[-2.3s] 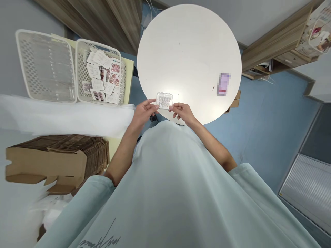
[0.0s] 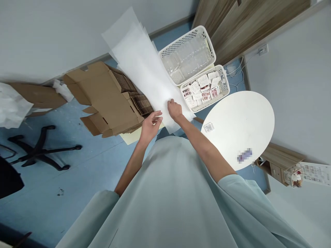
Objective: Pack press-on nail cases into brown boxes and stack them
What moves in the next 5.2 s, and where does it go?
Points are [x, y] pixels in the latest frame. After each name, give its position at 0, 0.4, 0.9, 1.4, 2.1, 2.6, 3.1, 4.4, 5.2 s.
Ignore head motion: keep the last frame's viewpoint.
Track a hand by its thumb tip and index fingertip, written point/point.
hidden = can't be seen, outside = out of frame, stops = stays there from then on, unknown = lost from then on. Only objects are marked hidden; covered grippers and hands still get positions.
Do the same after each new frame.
clear plastic press-on nail case: [208, 127] [208, 127] [208, 127] [208, 127] [208, 127] [208, 127] [208, 127] [212, 132] [214, 142]
white foam wrapping sheet: [147, 72] [148, 72] [167, 80] [243, 135] [247, 150] [230, 145] [231, 142] [224, 141] [228, 143]
left hand: [162, 117]/[162, 112] [165, 117]/[166, 112] [181, 109]/[173, 99] [236, 131]/[230, 122] [238, 155]/[237, 150] [212, 145]/[215, 140] [213, 146]/[217, 139] [205, 133]/[212, 127] [208, 141]/[214, 138]
right hand: [172, 106]/[169, 105] [171, 109]/[170, 108] [196, 116]/[195, 116] [227, 148]/[225, 148] [227, 149]/[226, 147] [223, 149]/[224, 152] [221, 146]/[222, 150] [214, 152]/[213, 151] [217, 152]/[216, 151]

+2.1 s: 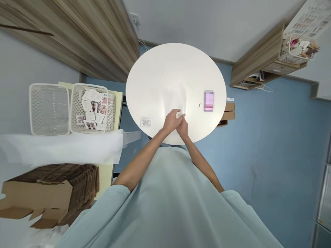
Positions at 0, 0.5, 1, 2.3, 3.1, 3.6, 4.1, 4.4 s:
clear plastic press-on nail case: [145, 122] [145, 122] [145, 122] [152, 122] [168, 125] hidden hidden hidden
white foam wrapping sheet: [175, 105] [175, 113] [173, 110] [169, 117] [170, 115] [165, 112] stops
left hand: [184, 114]/[181, 111] [169, 129]/[171, 121] [171, 128]/[170, 119] [150, 128]/[151, 117] [163, 130]/[168, 121] [160, 125]/[161, 125] stops
right hand: [176, 120]/[175, 119] [185, 119]/[186, 122] [180, 119]/[183, 122] [182, 129]/[182, 129] [178, 129]/[177, 129] [163, 129]/[161, 130] [164, 128]/[164, 128] [171, 125]/[172, 125]

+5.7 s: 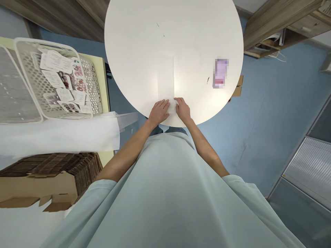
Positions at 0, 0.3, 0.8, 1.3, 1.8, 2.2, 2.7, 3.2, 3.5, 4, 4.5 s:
white foam wrapping sheet: [166, 85] [164, 87] [163, 83] [162, 81] [162, 83] [165, 100] [164, 95] [165, 93] [165, 95] [164, 107] [163, 100]
left hand: [167, 113]/[172, 103] [168, 108]/[169, 101] [163, 100]/[161, 97] [162, 96]/[156, 91] [163, 100]/[165, 92] [166, 120]/[166, 107] [163, 103]/[161, 107] [166, 101]/[165, 91] [164, 103]/[165, 93] [165, 118]/[164, 105] [162, 103]/[159, 104]
right hand: [177, 104]/[173, 100] [175, 105]/[171, 100] [172, 97]/[171, 96] [171, 93]/[171, 92] [168, 102]/[163, 95] [169, 117]/[167, 110] [171, 102]/[171, 102] [168, 98]/[163, 91] [170, 103]/[166, 94] [168, 117]/[166, 107] [166, 99]/[166, 97]

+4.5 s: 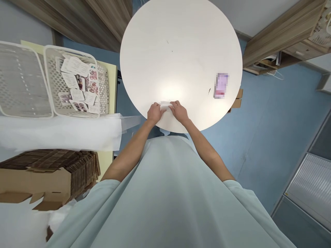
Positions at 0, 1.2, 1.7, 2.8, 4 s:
white foam wrapping sheet: [166, 106] [158, 104] [141, 100] stops
brown cardboard mailer box: [34, 187] [34, 187] [34, 187] [34, 187] [39, 181]
left hand: [165, 109]/[162, 110] [155, 108]/[152, 106] [134, 105]/[133, 102] [97, 170]/[89, 163] [67, 184]/[77, 176]
right hand: [169, 105]/[170, 104] [161, 110]/[163, 106] [148, 107]/[150, 102] [133, 136]/[135, 125] [84, 180]/[82, 175]

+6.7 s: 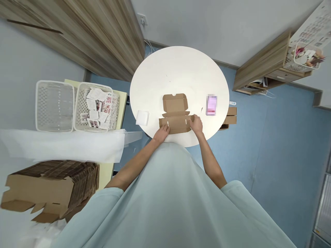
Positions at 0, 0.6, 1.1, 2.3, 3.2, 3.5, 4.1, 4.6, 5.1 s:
left hand: [166, 134]/[171, 128] [163, 132]/[168, 130] [163, 128]/[164, 120] [167, 127]/[165, 123] [165, 129]/[164, 129] [165, 129]/[164, 129] [166, 132]/[165, 132] [165, 133]/[164, 133] [165, 130]/[163, 130]
right hand: [190, 120]/[193, 115] [180, 125]/[183, 114] [178, 134]/[181, 118] [177, 134]/[180, 119] [184, 129]/[188, 119] [192, 130]/[191, 131] [184, 129]/[185, 129] [184, 129]/[184, 129] [181, 128]/[183, 130]

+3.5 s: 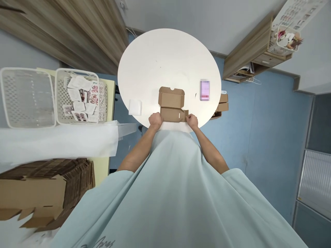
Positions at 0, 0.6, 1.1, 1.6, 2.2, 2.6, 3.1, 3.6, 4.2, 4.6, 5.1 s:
white foam wrapping sheet: [135, 107] [135, 107] [135, 107] [135, 107] [135, 108] [142, 107] [161, 118] [167, 115] [169, 114] [170, 112] [170, 112]
left hand: [160, 118]/[159, 118] [161, 121]/[160, 121] [161, 122]/[160, 122] [160, 119]/[157, 120] [137, 112]/[128, 109] [140, 112]/[135, 109] [155, 121]/[155, 117] [163, 115]/[160, 108] [164, 113]/[165, 112] [157, 104]/[153, 96] [160, 100]/[153, 87]
right hand: [188, 117]/[187, 118] [179, 116]/[180, 116] [180, 116]/[179, 116] [177, 115]/[179, 117] [180, 118]/[180, 121] [177, 118]/[176, 120] [164, 119]/[162, 110] [172, 115]/[173, 119] [172, 116]/[171, 118] [181, 102]/[183, 100] [178, 98]/[182, 92]

